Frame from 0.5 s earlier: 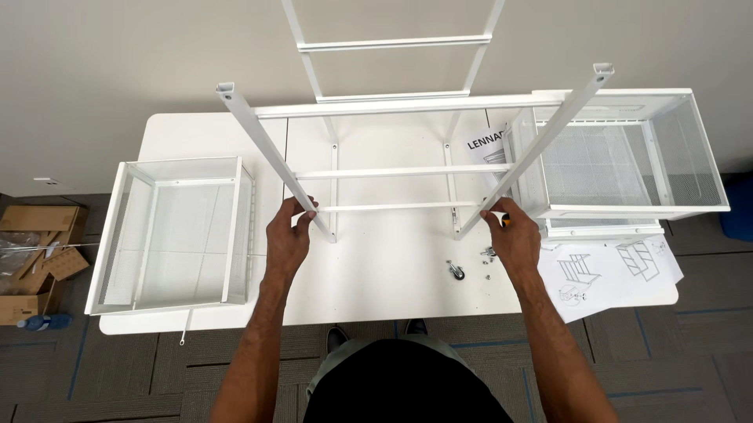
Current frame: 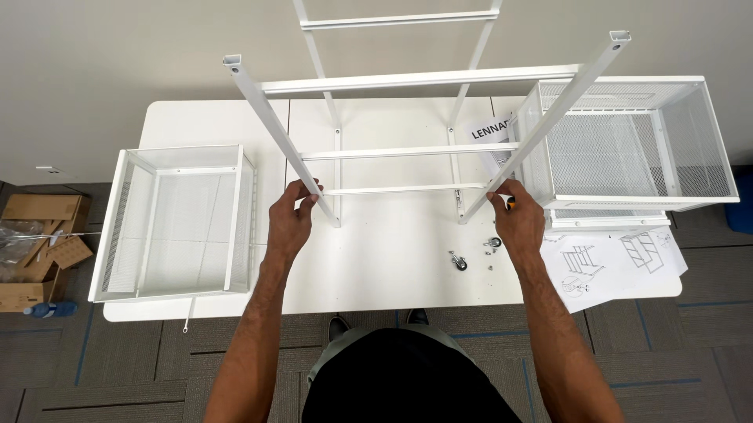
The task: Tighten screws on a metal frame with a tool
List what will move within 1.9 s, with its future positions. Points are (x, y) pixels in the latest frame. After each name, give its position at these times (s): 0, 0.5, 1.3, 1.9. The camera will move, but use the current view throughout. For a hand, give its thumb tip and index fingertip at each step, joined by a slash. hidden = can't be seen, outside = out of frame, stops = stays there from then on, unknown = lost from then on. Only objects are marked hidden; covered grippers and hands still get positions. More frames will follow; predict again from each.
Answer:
orange-handled screwdriver: (511, 203) (523, 211) (421, 265) (422, 260)
left hand: (314, 194)/(314, 180) (316, 212)/(303, 188) (421, 268)/(414, 271) (427, 263)/(413, 264)
right hand: (492, 197)/(497, 188) (510, 209)/(516, 189) (420, 276)/(433, 273) (464, 268)/(473, 259)

